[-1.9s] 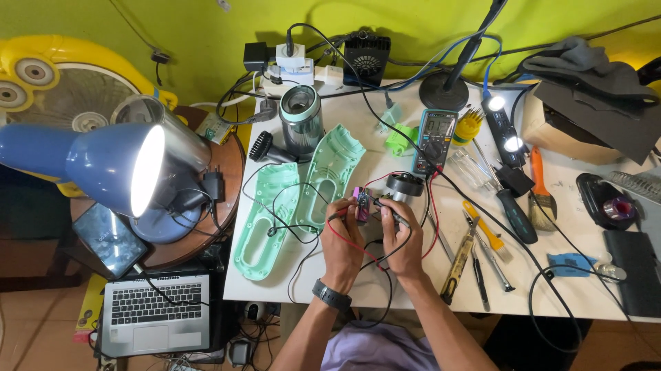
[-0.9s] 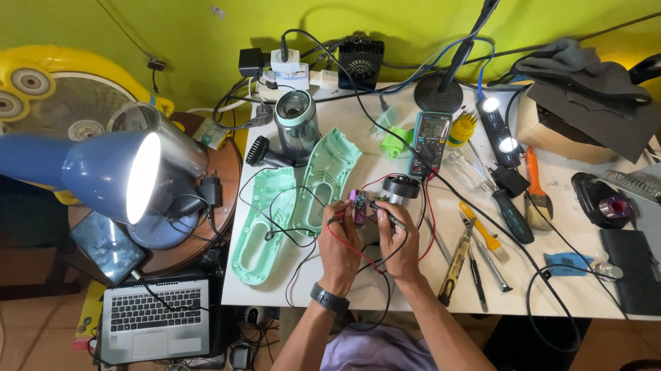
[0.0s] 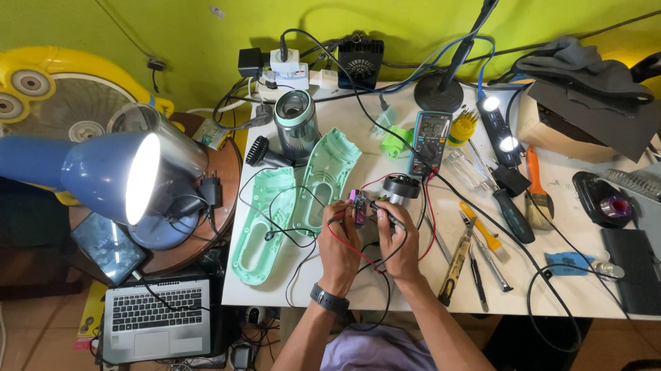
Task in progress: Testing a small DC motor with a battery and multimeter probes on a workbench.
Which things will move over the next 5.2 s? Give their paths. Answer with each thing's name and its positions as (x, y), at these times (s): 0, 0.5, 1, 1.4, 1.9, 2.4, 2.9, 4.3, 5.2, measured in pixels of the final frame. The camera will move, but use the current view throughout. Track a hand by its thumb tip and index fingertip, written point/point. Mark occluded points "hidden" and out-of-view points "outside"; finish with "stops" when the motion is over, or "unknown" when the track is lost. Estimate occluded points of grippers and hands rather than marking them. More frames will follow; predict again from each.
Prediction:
red multimeter probe: (340, 214) (339, 214) (339, 214) (339, 214) (339, 214) (339, 214) (339, 214) (355, 224) hidden
black multimeter probe: (390, 216) (390, 216) (390, 216) (390, 216) (390, 216) (389, 216) (389, 216) (405, 236) (536, 204)
left hand: (347, 209)/(347, 208) (348, 209)/(348, 208) (348, 209)/(348, 208) (348, 209)/(348, 207) (348, 209)/(348, 209) (348, 209)/(348, 208) (347, 209)/(347, 208) (363, 222)/(363, 209) (380, 250)/(384, 241)
right hand: (382, 209)/(376, 202) (382, 210)/(376, 201) (381, 210)/(376, 202) (382, 210)/(375, 202) (382, 210)/(376, 202) (382, 209)/(376, 201) (382, 210)/(375, 202) (396, 232)/(386, 209) (545, 240)/(513, 216)

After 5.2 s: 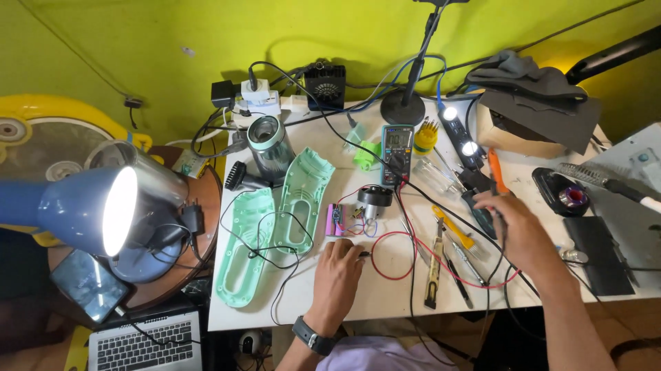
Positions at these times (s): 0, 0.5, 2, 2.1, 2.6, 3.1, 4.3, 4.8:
black multimeter probe: (497, 201) hidden (440, 219) stops
thin black cable with plug: (364, 254) (345, 244) (323, 248) (324, 248) (346, 243) (350, 246) stops
left hand: (359, 260)/(362, 250) (348, 249)/(348, 242) (327, 252)/(328, 243) (328, 251)/(329, 242) (348, 249)/(349, 236) (350, 253)/(352, 241) stops
right hand: (510, 234)/(478, 214) (440, 216)/(424, 203) (343, 230)/(339, 224) (350, 234)/(341, 227) (358, 236)/(362, 223) (359, 236)/(362, 232) (356, 239)/(355, 238) (358, 240)/(355, 236)

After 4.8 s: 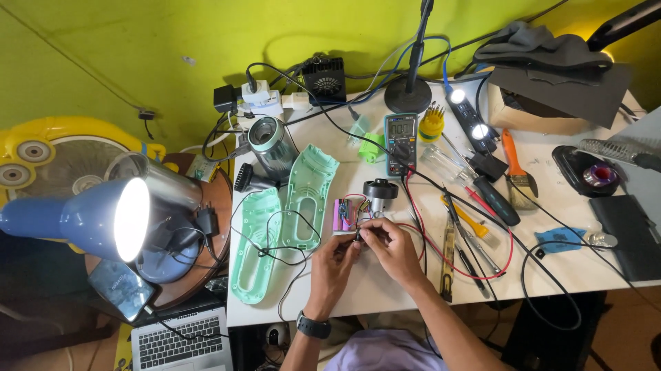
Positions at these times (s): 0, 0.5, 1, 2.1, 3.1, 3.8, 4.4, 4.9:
right hand: (363, 233)/(361, 229) (363, 233)/(361, 229) (362, 233)/(360, 229) (363, 233)/(361, 230) (362, 233)/(361, 230) (372, 190)/(402, 179) (372, 215)/(398, 183) (371, 217)/(397, 185)

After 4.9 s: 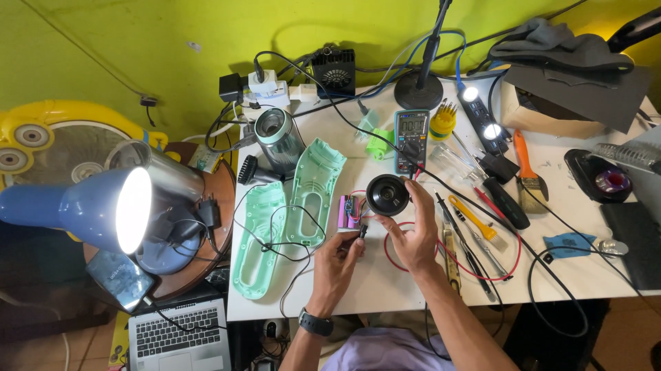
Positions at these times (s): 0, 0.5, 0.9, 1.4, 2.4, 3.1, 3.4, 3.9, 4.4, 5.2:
DC motor with black impeller: (387, 195) (389, 194) (396, 193) (406, 188) (407, 188) (397, 191) (398, 190) stops
left hand: (362, 242)/(361, 235) (363, 242)/(361, 238) (363, 240)/(348, 224) (381, 197)/(374, 189) (383, 197)/(384, 189) (370, 197)/(379, 183) (376, 196)/(382, 183) (376, 199)/(382, 184) (376, 198)/(384, 183) (376, 193)/(381, 182)
right hand: (379, 215)/(408, 183) (380, 214)/(409, 183) (395, 205)/(418, 182) (402, 198)/(425, 180) (401, 201)/(428, 180) (385, 210)/(420, 180) (387, 208)/(420, 178) (390, 205)/(425, 178) stops

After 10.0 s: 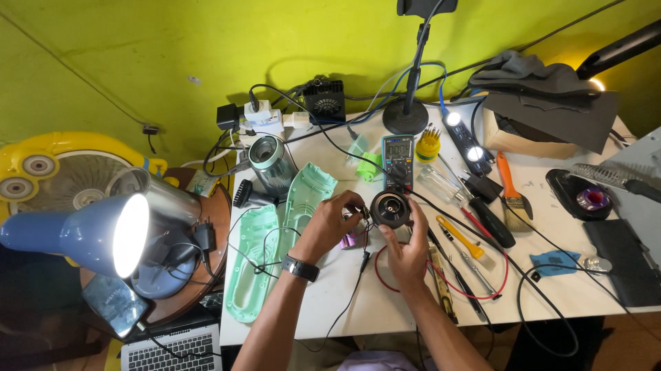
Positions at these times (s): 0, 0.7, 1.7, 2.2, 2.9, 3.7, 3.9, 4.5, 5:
red multimeter probe: (474, 223) (474, 223) (474, 223) (474, 223) (470, 215) (473, 209) (427, 222) (369, 232) (363, 226)
black multimeter probe: (432, 237) (432, 237) (432, 237) (432, 237) (432, 237) (415, 246) (329, 259) (315, 256) (314, 253)
left hand: (358, 218)/(364, 206) (370, 223)/(373, 207) (346, 257)/(341, 246) (354, 257)/(351, 251) (394, 270)/(392, 263) (429, 243)/(430, 232) (337, 268)/(330, 249) (322, 254)/(323, 242) (320, 252)/(322, 242)
right hand: (381, 225)/(411, 199) (383, 223)/(413, 197) (388, 216)/(414, 207) (459, 264)/(463, 252) (478, 234)/(474, 221) (471, 211)/(489, 192) (434, 221)/(417, 208) (364, 232)/(370, 226) (360, 224)/(361, 219)

